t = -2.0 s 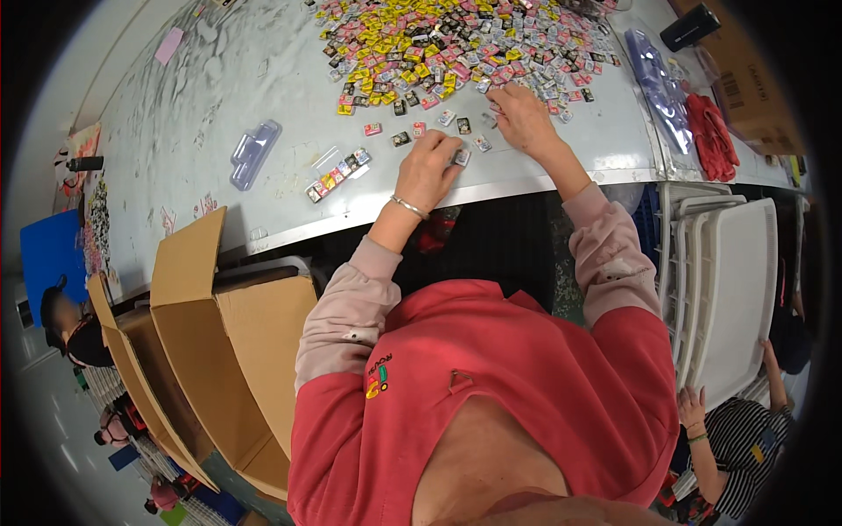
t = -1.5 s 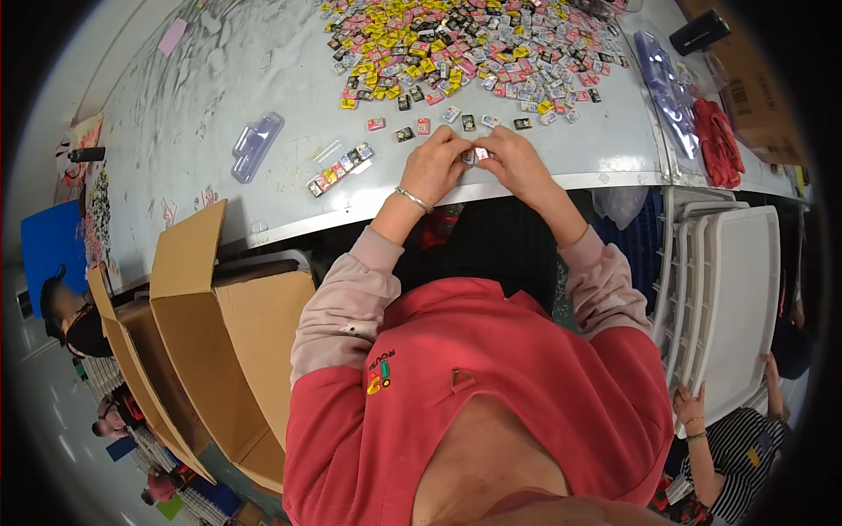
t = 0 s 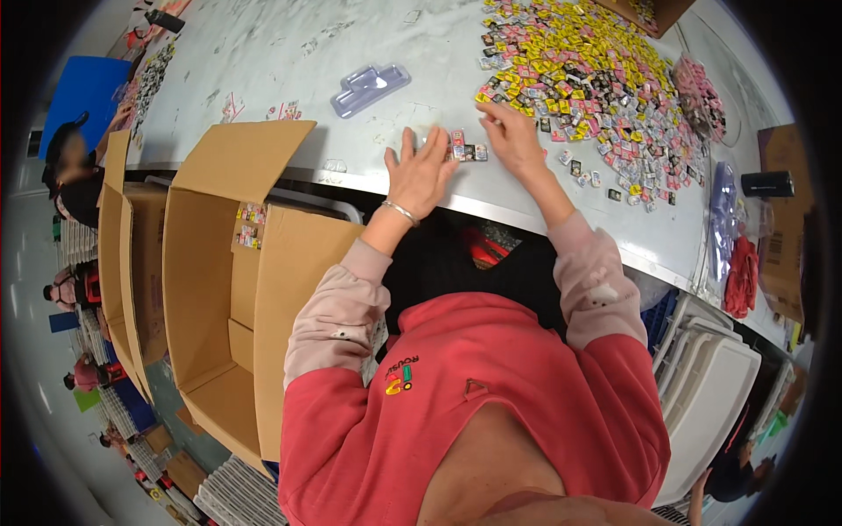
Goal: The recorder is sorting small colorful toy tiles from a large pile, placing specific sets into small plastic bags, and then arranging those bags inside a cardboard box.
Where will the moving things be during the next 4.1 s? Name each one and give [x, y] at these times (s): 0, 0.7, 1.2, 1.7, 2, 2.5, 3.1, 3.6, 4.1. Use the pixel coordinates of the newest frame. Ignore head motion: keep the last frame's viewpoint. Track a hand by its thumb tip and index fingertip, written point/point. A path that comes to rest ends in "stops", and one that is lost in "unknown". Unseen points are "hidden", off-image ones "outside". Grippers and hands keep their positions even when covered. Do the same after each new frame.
clear blister tray filled with tiles: [445, 149] [426, 127] [188, 270] [245, 281] [241, 282] [235, 292] [235, 292] hidden hidden
stack of clear blister trays: [370, 89] [370, 89] [370, 89] [370, 89] [370, 89] [370, 89] [370, 89] [362, 84] [398, 77]
left hand: [447, 162]/[437, 128] [393, 124]/[375, 107] [196, 257]/[197, 249] [244, 275]/[244, 274] [243, 272]/[242, 273] [245, 290]/[240, 293] [211, 263]/[208, 260] [331, 122]/[336, 109] [444, 114]/[451, 101]
right hand: [480, 126]/[479, 119] [489, 110]/[488, 107] [358, 125]/[354, 110] [439, 140]/[439, 142] [442, 135]/[443, 139] [431, 140]/[432, 143] [457, 153]/[454, 146] [385, 96]/[384, 96] [527, 198]/[515, 188]

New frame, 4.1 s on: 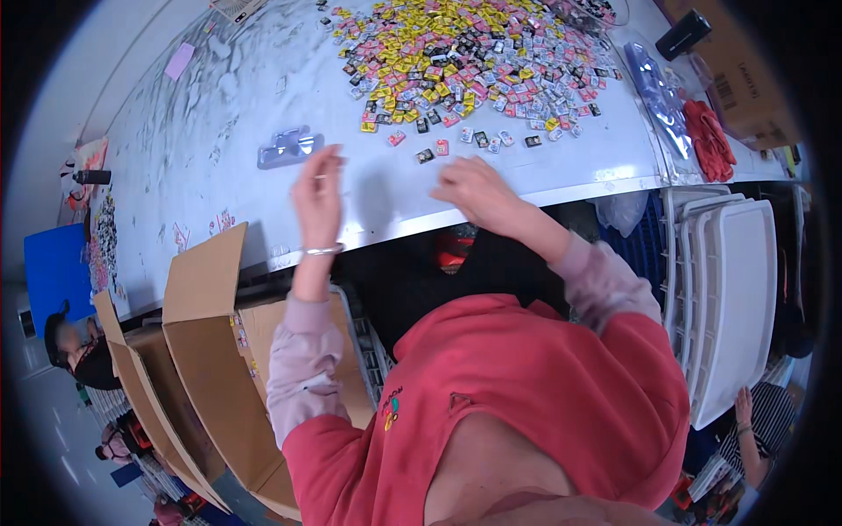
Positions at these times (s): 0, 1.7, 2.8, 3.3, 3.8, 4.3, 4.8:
row of yellow, black, white and pink tiles: hidden hidden [469, 176] [456, 180] [451, 183] [459, 180] [461, 180]
left hand: [336, 163]/[337, 148] [434, 140]/[438, 128] [473, 187]/[471, 166] [458, 133]/[458, 122] [431, 184]/[426, 176] [441, 199]/[442, 176] [446, 200]/[441, 172]
right hand: [451, 194]/[435, 191] [476, 101]/[469, 91] [481, 184]/[476, 173] [486, 134]/[484, 122] [492, 145]/[489, 136] [496, 176]/[487, 162] [511, 134]/[502, 119]

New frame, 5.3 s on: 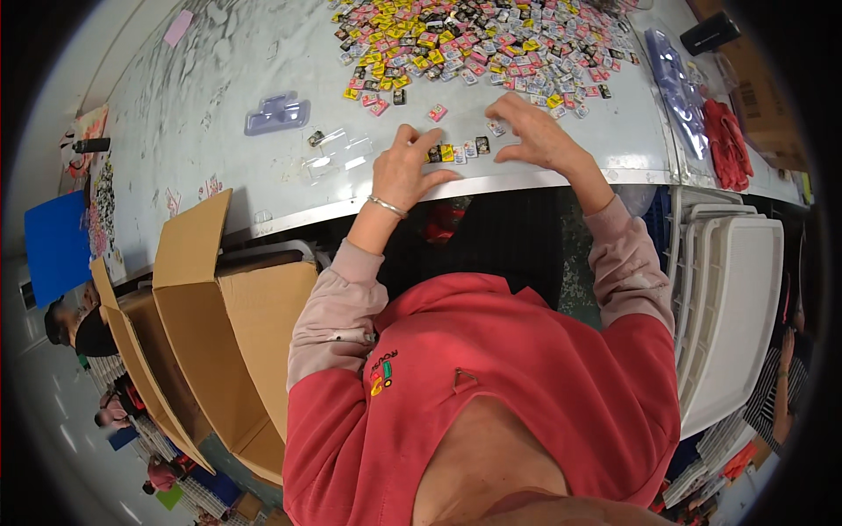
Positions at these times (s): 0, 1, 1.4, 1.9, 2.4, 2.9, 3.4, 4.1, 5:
single clear blister tray: [337, 154] [337, 154] [337, 154] [337, 154] [337, 154] [376, 134] stops
row of yellow, black, white and pink tiles: [454, 151] [467, 147] [461, 148] [467, 147] [471, 147] stops
small white tile: [459, 154] [460, 151] [459, 151] [455, 106] stops
left hand: [449, 172]/[440, 140] [449, 165]/[438, 136] [454, 164]/[447, 133] [447, 168]/[444, 138] [428, 156]/[424, 130] [397, 146]/[395, 127] [437, 167]/[441, 141] [449, 171]/[447, 140] [463, 160]/[457, 137]
right hand: [500, 147]/[492, 120] [514, 137]/[500, 124] [473, 153]/[465, 131] [482, 116]/[475, 92] [514, 123]/[505, 102] [508, 116]/[502, 96] [506, 161]/[492, 121] [502, 157]/[490, 124] [501, 150]/[489, 126]

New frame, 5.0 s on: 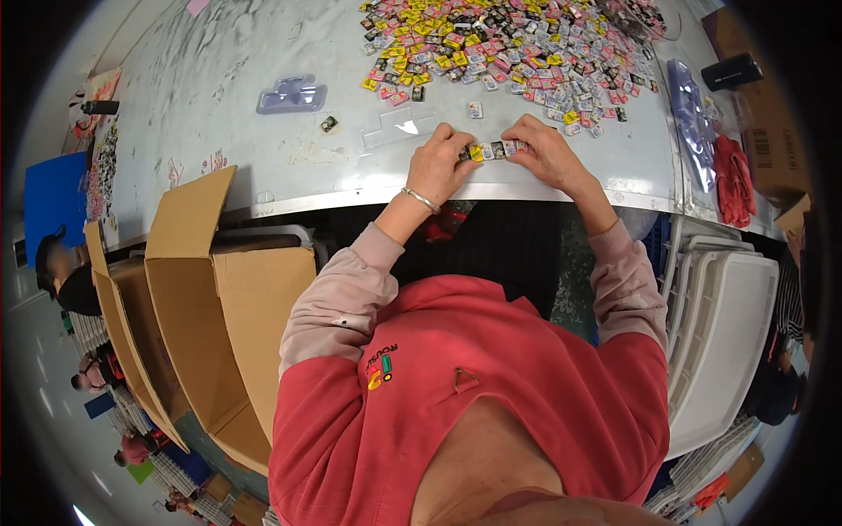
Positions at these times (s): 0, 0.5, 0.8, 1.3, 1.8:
row of yellow, black, white and pink tiles: [489, 151] [492, 157] [402, 128] stops
left hand: [474, 164]/[472, 140] [474, 165]/[473, 150] [393, 139]/[391, 123] [378, 142]/[387, 125] [388, 157]/[384, 133]
right hand: [513, 159]/[505, 134] [507, 160]/[498, 144] [426, 128]/[417, 114] [430, 134]/[428, 124] [452, 142]/[434, 123]

